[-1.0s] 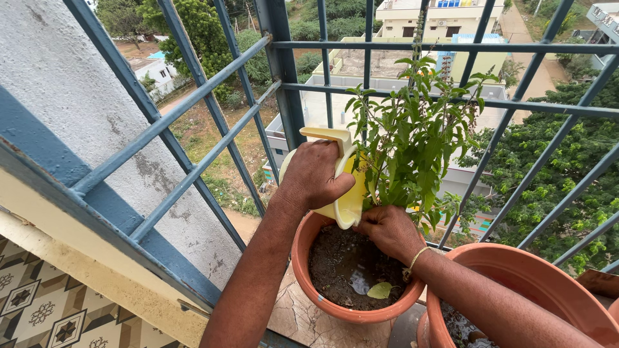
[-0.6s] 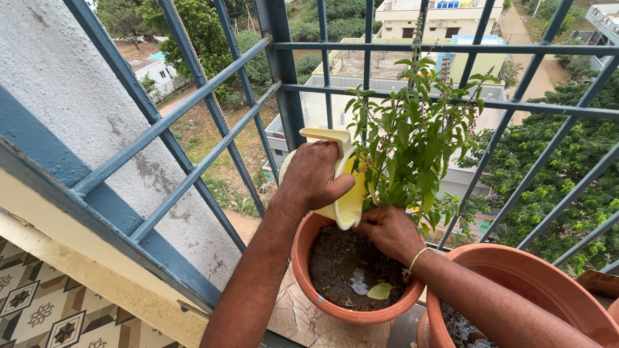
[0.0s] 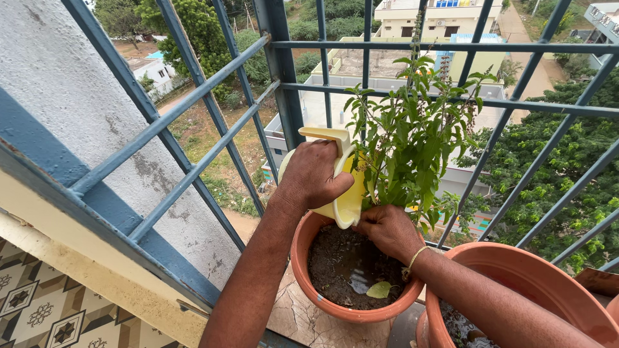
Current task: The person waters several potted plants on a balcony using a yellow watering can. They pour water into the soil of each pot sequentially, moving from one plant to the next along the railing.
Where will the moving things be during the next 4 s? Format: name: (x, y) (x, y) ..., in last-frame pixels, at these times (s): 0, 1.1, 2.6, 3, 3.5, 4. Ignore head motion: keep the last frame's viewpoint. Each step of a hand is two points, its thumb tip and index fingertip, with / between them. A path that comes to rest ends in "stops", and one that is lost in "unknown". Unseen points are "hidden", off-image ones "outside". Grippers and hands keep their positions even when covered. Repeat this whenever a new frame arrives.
left hand: (345, 176)/(336, 163) (347, 175)/(336, 161) (352, 175)/(337, 163) (352, 175)/(337, 162) (359, 180)/(345, 160) (365, 187)/(352, 160)

